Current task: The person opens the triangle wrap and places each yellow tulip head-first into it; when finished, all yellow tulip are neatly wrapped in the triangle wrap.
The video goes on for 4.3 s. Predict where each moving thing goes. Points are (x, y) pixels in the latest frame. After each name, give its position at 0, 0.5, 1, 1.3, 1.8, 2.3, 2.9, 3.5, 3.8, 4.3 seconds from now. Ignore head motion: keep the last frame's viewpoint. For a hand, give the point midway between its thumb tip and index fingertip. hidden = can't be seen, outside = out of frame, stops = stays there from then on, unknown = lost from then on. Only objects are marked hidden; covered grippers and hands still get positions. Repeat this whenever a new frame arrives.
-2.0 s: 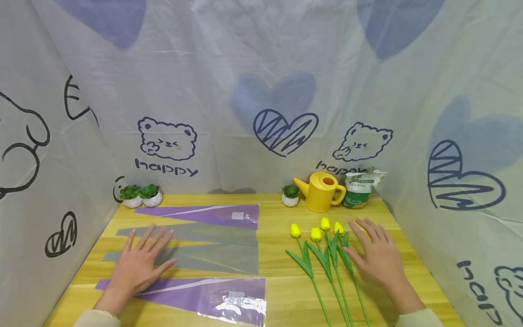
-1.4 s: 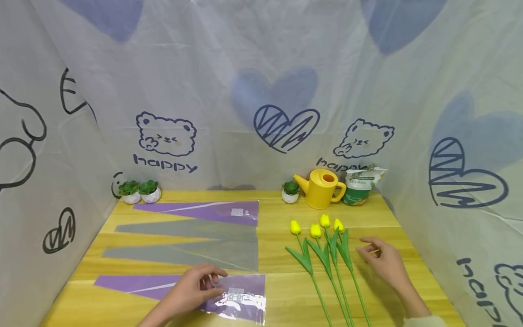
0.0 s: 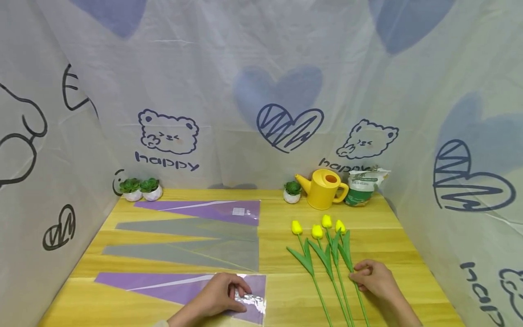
yellow tulip with green stem: (351, 265) (351, 265) (351, 266) (351, 265) (351, 265) (351, 265) (352, 265) (356, 258) (356, 250) (355, 242)
left hand: (249, 295) (249, 296) (259, 293) (258, 291) (256, 288) (254, 284) (255, 282) stops
right hand: (345, 268) (346, 269) (346, 269) (346, 269) (346, 270) (346, 270) (346, 270) (350, 261) (348, 252) (345, 243)

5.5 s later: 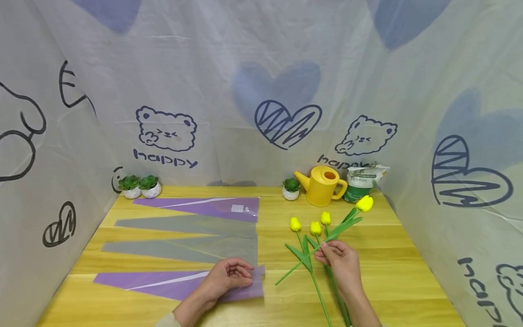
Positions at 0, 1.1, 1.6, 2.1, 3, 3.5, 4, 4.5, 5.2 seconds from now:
yellow tulip with green stem: (326, 242) (311, 245) (327, 240) (316, 245) (292, 253) (280, 257) (274, 259) (276, 266) (276, 270)
right hand: (316, 240) (303, 244) (318, 238) (307, 244) (284, 252) (272, 257) (268, 259) (274, 264) (307, 237)

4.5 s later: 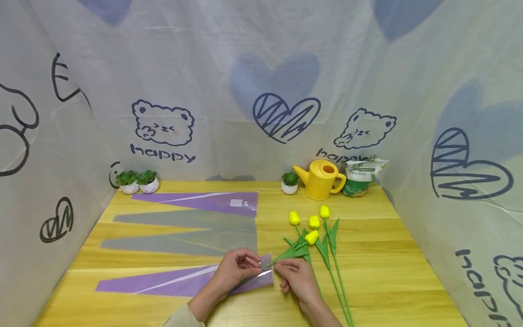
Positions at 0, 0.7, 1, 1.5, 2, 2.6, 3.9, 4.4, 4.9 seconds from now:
yellow tulip with green stem: (275, 261) (275, 264) (275, 264) (276, 264) (278, 265) (276, 265) (256, 268) (249, 270) (245, 271)
right hand: (273, 258) (306, 232) (301, 238) (299, 245) (303, 246) (299, 250) (277, 256) (271, 259) (274, 259)

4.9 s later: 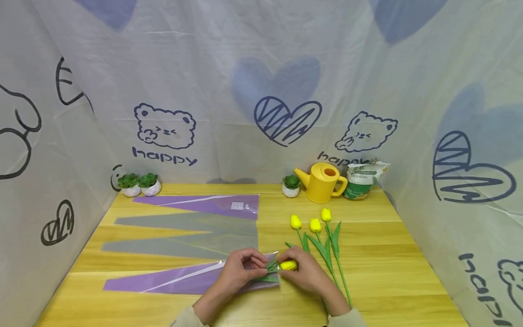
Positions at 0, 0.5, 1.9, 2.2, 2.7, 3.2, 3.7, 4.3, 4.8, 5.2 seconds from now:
yellow tulip with green stem: (246, 274) (247, 275) (237, 275) (236, 275) (237, 275) (236, 276) (231, 276) (225, 278) stops
left hand: (266, 261) (266, 262) (267, 259) (267, 259) (259, 260) (252, 263) (254, 261) (253, 261) (250, 263) (249, 265)
right hand: (276, 263) (281, 260) (273, 256) (272, 257) (273, 257) (273, 257) (269, 259) (265, 262) (271, 257) (273, 251)

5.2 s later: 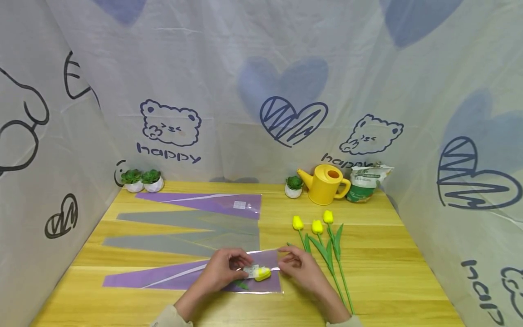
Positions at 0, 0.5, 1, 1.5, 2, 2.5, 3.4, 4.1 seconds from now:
left hand: (251, 264) (251, 268) (251, 269) (250, 269) (245, 244) (248, 236) stops
right hand: (275, 251) (272, 264) (273, 268) (273, 267) (298, 250) (333, 248) (334, 261) (335, 264)

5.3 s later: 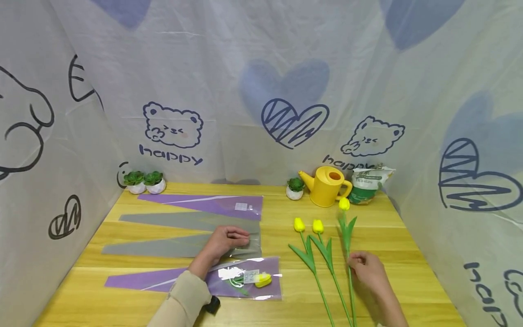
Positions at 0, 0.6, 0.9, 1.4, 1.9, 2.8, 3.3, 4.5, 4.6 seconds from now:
gray triangular flower wrap: (192, 246) (192, 246) (192, 246) (192, 247) (196, 247) (203, 247) (209, 245) stops
yellow tulip with green stem: (347, 250) (351, 237) (350, 233) (340, 223) (331, 223) (303, 227) (291, 231) (280, 235) (281, 237)
left hand: (248, 234) (247, 232) (248, 233) (247, 232) (250, 233) (256, 235) (260, 235) stops
right hand: (342, 253) (343, 240) (341, 236) (328, 225) (320, 222) (295, 227) (284, 230) (275, 236) (277, 237)

